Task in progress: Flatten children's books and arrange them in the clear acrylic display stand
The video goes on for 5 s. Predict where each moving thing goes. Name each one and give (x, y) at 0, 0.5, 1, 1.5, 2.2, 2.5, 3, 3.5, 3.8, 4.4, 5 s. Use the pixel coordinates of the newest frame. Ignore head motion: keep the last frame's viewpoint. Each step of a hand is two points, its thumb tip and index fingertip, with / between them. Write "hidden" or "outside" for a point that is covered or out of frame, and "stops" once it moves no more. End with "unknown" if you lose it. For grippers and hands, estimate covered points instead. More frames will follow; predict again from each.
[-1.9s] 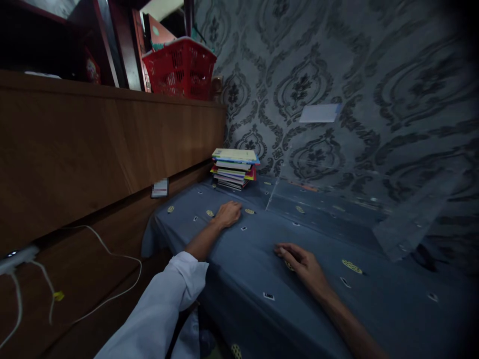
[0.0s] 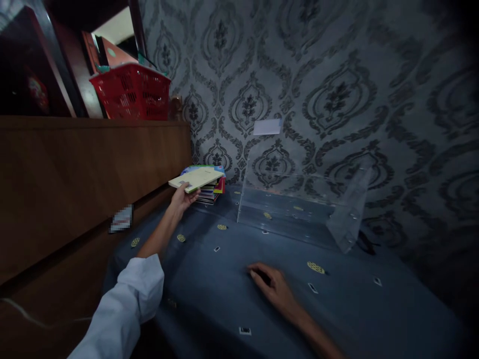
cream and green children's book: (197, 178) (224, 218) (239, 257) (237, 256) (240, 258) (241, 262) (245, 266) (265, 278) (267, 278) (272, 273) (271, 274)
left hand: (190, 180)/(194, 182) (210, 249)/(217, 234) (227, 290)/(233, 263) (223, 269)/(221, 251) (228, 268)/(225, 245) (236, 255)/(231, 232) (245, 249)/(236, 229) (265, 257)/(252, 236) (270, 257)/(258, 236) (276, 248)/(273, 235) (298, 255)/(304, 249)
right hand: (249, 269)/(245, 271) (269, 247)/(256, 248) (258, 256)/(261, 248) (259, 263)/(262, 249) (259, 266)/(257, 251) (260, 265)/(260, 255) (268, 261)/(270, 257) (289, 256)/(287, 254) (295, 256)/(289, 251) (306, 257)/(296, 252) (310, 258)/(297, 244)

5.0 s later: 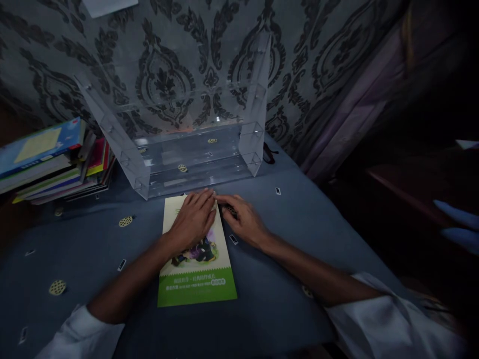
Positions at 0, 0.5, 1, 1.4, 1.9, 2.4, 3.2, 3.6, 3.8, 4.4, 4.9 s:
left hand: (213, 210)/(218, 198) (213, 210)/(218, 197) (187, 208)/(192, 197) (172, 208)/(178, 201) (170, 211)/(176, 202) (169, 211)/(176, 203) (181, 213)/(188, 200) (201, 213)/(208, 196) (204, 217)/(214, 202) (217, 253)/(228, 228) (230, 301)/(237, 253)
right hand: (224, 209)/(209, 201) (224, 210)/(211, 199) (218, 216)/(207, 204) (214, 218)/(205, 204) (198, 219)/(189, 208) (178, 224)/(171, 207) (209, 209)/(200, 189) (210, 204)/(203, 182) (210, 202)/(202, 183) (210, 204)/(199, 192) (210, 205)/(200, 193)

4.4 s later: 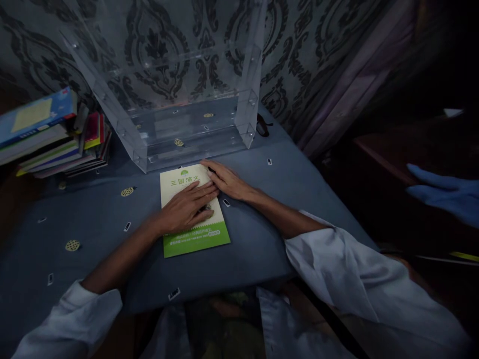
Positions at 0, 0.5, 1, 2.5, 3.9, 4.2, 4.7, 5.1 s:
left hand: (213, 213)/(222, 193) (223, 248)/(230, 210) (227, 242)/(233, 211) (170, 192)/(176, 181) (162, 232)/(172, 218) (163, 260)/(174, 246) (177, 269)/(190, 258) (187, 258)/(199, 245)
right hand: (207, 172)/(196, 162) (207, 173)/(197, 164) (207, 176)/(196, 169) (216, 203)/(203, 194) (214, 205)/(202, 194) (213, 206)/(203, 194) (204, 264)/(178, 255) (234, 256)/(211, 244)

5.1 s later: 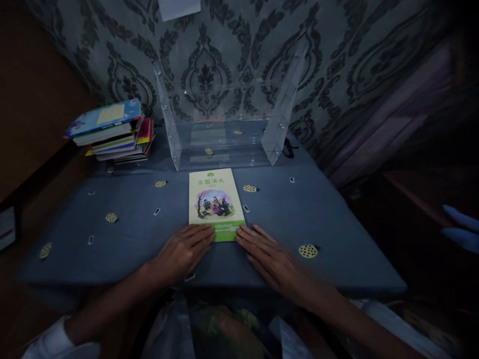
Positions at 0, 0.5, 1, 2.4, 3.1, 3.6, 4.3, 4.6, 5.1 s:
left hand: (207, 247)/(219, 238) (195, 192)/(200, 186) (195, 186)/(200, 181) (196, 182)/(202, 176) (199, 181)/(205, 176) (207, 180)/(214, 175) (221, 179)/(228, 174) (223, 179)/(231, 173) (228, 181)/(234, 173)
right hand: (250, 255)/(231, 237) (232, 223)/(219, 212) (226, 204)/(217, 193) (202, 188)/(195, 178) (204, 188)/(200, 176) (212, 187)/(206, 175) (227, 184)/(222, 173) (230, 184)/(225, 172) (232, 188)/(227, 175)

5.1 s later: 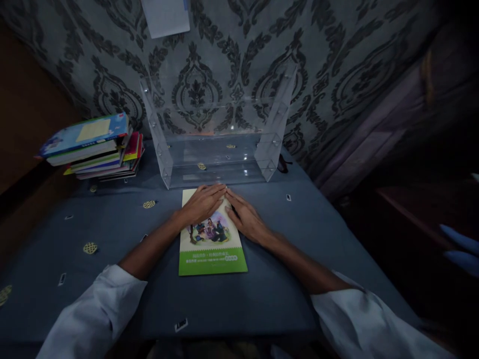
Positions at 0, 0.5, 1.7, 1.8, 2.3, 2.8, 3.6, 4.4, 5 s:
left hand: (221, 200)/(228, 191) (223, 201)/(230, 192) (225, 203)/(230, 194) (225, 203)/(230, 193) (225, 203)/(230, 193) (225, 206)/(231, 194) (228, 225)/(234, 210) (235, 252)/(239, 223) (235, 251)/(240, 223)
right hand: (226, 209)/(220, 193) (226, 213)/(220, 197) (226, 215)/(220, 201) (226, 215)/(220, 200) (227, 215)/(219, 201) (228, 217)/(219, 203) (233, 235)/(224, 220) (238, 255)/(227, 235) (237, 257)/(227, 235)

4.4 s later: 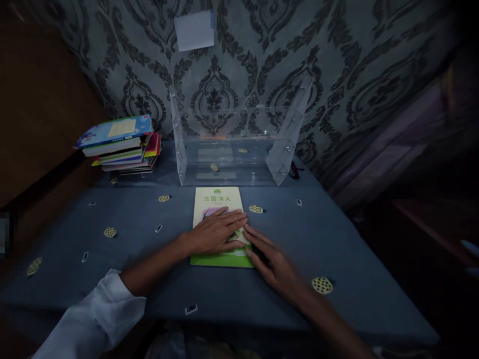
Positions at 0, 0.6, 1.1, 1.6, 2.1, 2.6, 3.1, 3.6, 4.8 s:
left hand: (245, 248)/(250, 222) (245, 247)/(251, 222) (244, 242)/(249, 222) (244, 236)/(249, 221) (243, 224)/(248, 212) (241, 208)/(245, 200) (241, 209)/(245, 199) (241, 210)/(244, 197) (249, 269)/(255, 247)
right hand: (247, 250)/(238, 231) (247, 253)/(238, 231) (248, 252)/(239, 231) (248, 252)/(238, 232) (248, 251)/(239, 231) (249, 252)/(239, 230) (248, 252)/(239, 230) (249, 252)/(240, 230) (264, 237)/(250, 235)

